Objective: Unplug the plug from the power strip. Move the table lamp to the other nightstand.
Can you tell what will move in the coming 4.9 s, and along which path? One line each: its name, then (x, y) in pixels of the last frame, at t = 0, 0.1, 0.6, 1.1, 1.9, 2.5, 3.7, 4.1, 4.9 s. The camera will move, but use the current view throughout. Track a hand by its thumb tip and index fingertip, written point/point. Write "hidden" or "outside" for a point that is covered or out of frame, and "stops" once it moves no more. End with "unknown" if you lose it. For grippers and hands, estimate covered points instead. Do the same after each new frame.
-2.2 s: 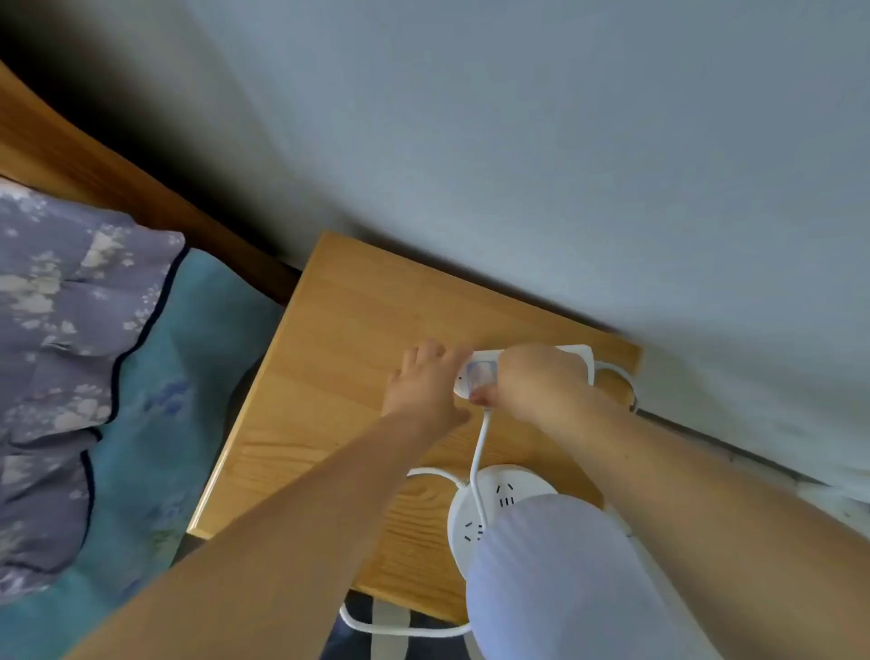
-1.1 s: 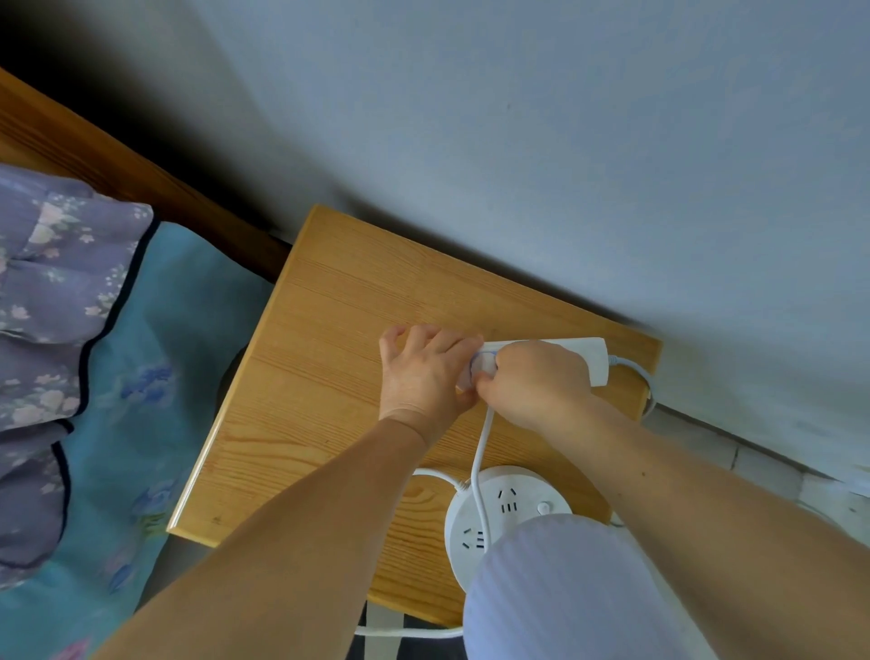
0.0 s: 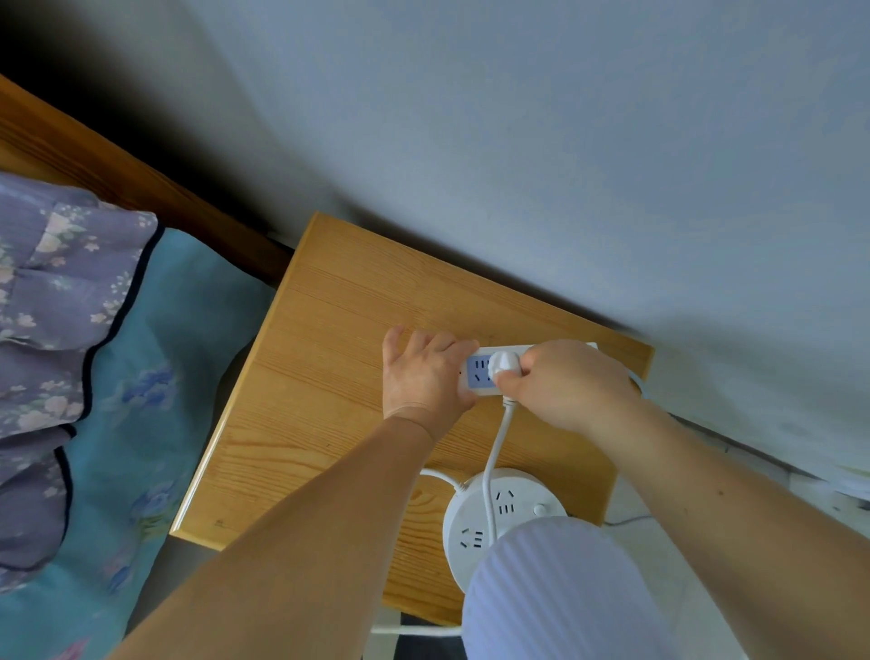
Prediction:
white table lamp with pleated shade: (541, 578) (541, 578) (541, 578) (541, 578) (533, 566) (577, 647) hidden hidden hidden
white plug with cord: (504, 366) (506, 364) (515, 365) (620, 456) (600, 504) (762, 644) hidden hidden hidden
left hand: (482, 384)/(475, 338) (480, 387)/(474, 336) (434, 383)/(448, 368) (518, 534)/(524, 564) (544, 592)/(538, 558) outside unknown
right hand: (498, 359)/(521, 378) (498, 358)/(515, 385) (503, 364)/(499, 398) (610, 455)/(568, 488) outside/(633, 587) outside unknown

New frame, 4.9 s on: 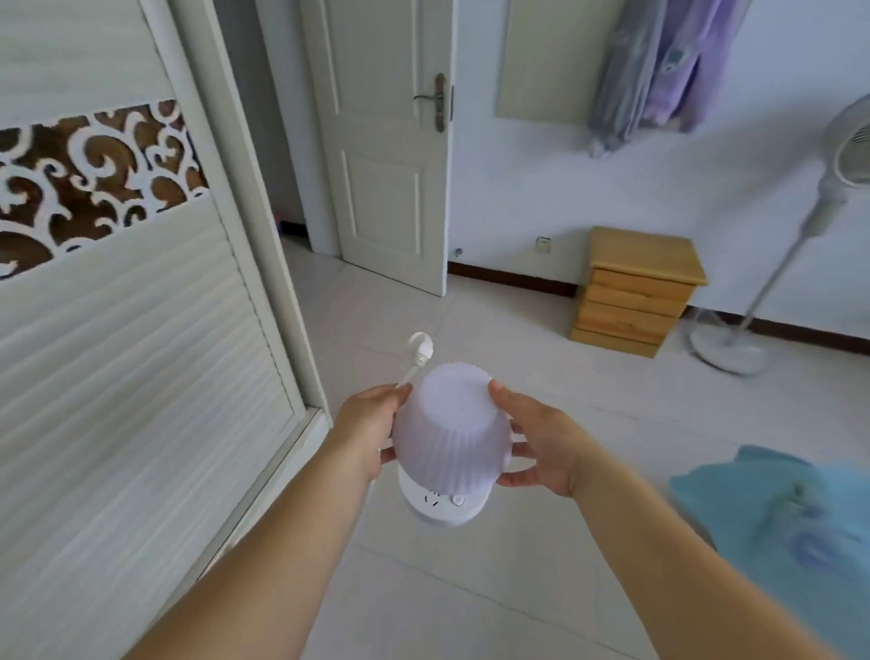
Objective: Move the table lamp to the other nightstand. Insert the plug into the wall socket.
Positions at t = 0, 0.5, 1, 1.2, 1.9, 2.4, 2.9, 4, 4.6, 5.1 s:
white table lamp with pleated shade: (450, 438) (590, 335) (633, 259) (629, 235) (643, 194) (638, 196) (630, 210) (620, 212) stops
white plug with cord: (420, 348) (576, 275) (619, 215) (617, 196) (631, 168) (620, 176) (618, 195) (605, 191) (605, 185) (593, 177)
left hand: (413, 384)/(418, 385) (566, 298)/(569, 299) (612, 233)/(613, 236) (611, 212)/(613, 214) (629, 182)/(631, 182) (620, 184)/(620, 188) (615, 201)/(616, 205) (605, 200)/(607, 201) (603, 194)/(608, 193) (592, 186)/(594, 187)
right hand: (488, 383)/(479, 401) (626, 296)/(618, 313) (665, 228)/(655, 243) (658, 206)/(649, 220) (663, 173)/(655, 184) (654, 177)/(649, 185) (643, 196)/(641, 200) (632, 198)/(629, 208) (635, 188)/(631, 193) (608, 174)/(605, 180)

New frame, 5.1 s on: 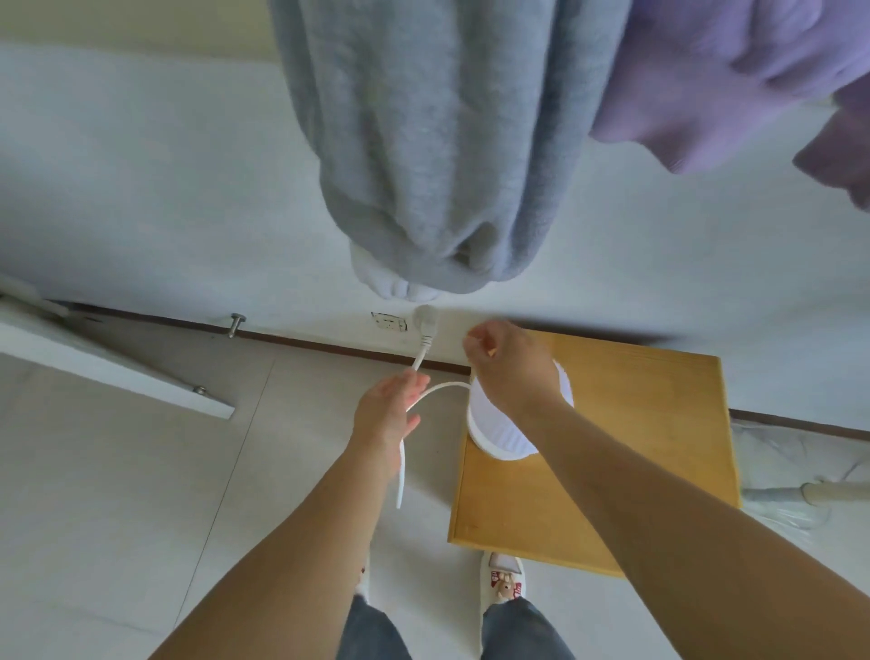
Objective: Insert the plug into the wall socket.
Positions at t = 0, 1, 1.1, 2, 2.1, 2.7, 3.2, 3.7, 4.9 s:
white plug with cord: (426, 321) (365, 354) (369, 354) (391, 349) (393, 349) (393, 336) (390, 339) (390, 335) (386, 332)
left hand: (421, 374)/(428, 379) (341, 389)/(349, 388) (347, 388)/(349, 386) (359, 340)/(371, 340) (363, 341)/(371, 339) (380, 347)/(381, 345) (382, 350)/(384, 344) (383, 350)/(386, 344) (377, 345)/(378, 340)
right hand: (472, 332)/(470, 333) (354, 361)/(356, 384) (357, 360)/(361, 380) (388, 352)/(390, 361) (391, 352)/(391, 360) (392, 339)/(396, 340) (391, 340)/(391, 345) (388, 336)/(395, 339) (388, 332)/(391, 342)

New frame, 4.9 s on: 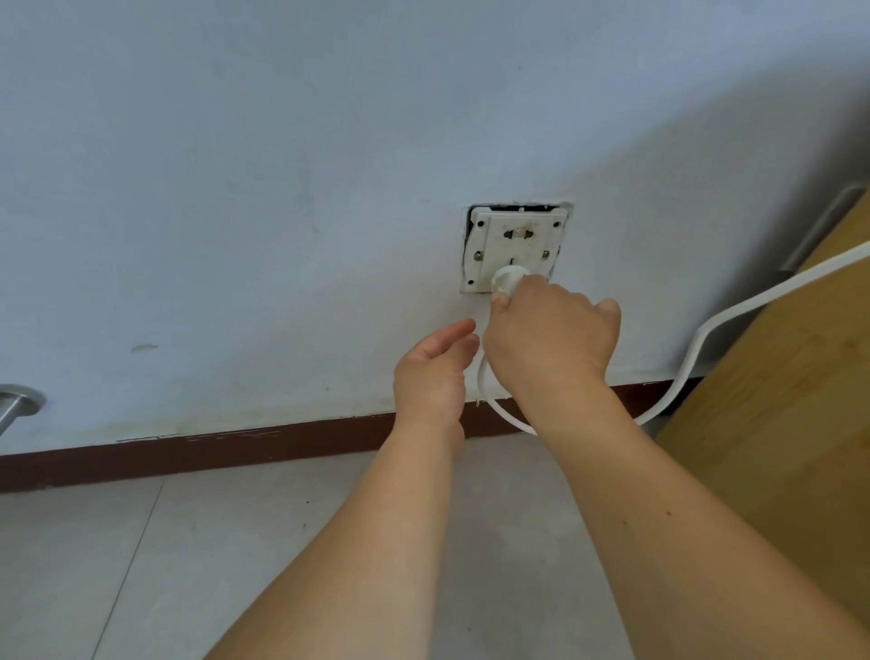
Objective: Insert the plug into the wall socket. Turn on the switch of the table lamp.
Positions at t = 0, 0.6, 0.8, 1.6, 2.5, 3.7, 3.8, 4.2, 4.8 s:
left hand: (482, 336)/(480, 318) (476, 338)/(475, 321) (484, 336)/(481, 319) (482, 334)/(483, 317) (603, 167)/(614, 159) unknown
right hand: (509, 284)/(524, 310) (510, 277)/(526, 293) (507, 277)/(522, 290) (505, 272)/(521, 285) (708, 147)/(678, 240) unknown

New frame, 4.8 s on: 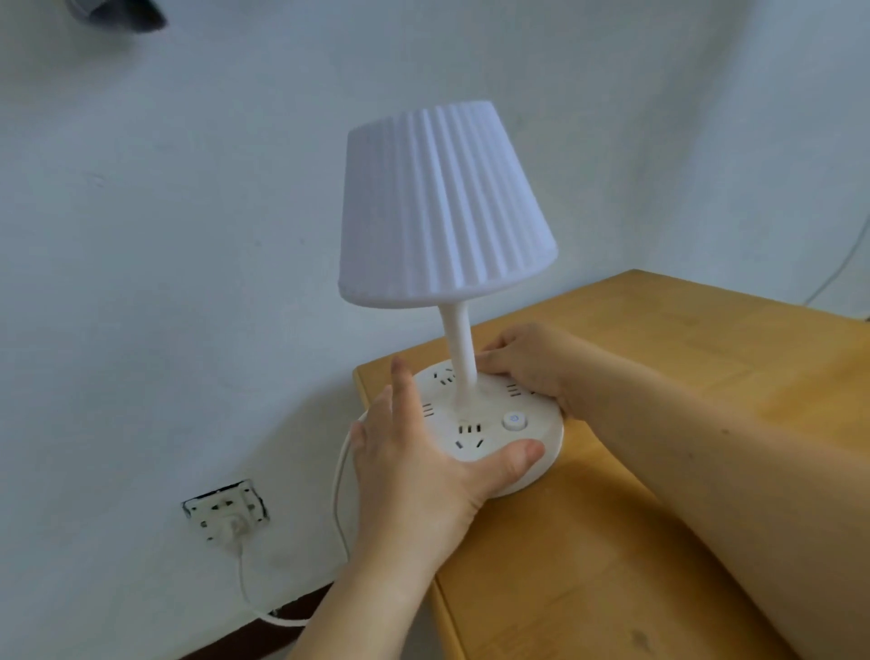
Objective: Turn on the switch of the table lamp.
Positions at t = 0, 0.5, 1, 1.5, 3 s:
left hand: (546, 446)/(395, 338) (535, 457)/(399, 341) (527, 461)/(396, 343) (529, 461)/(395, 344) (518, 454)/(382, 327)
right hand: (468, 360)/(478, 376) (478, 342)/(481, 374) (473, 350)/(487, 377) (479, 334)/(485, 373) (507, 316)/(520, 357)

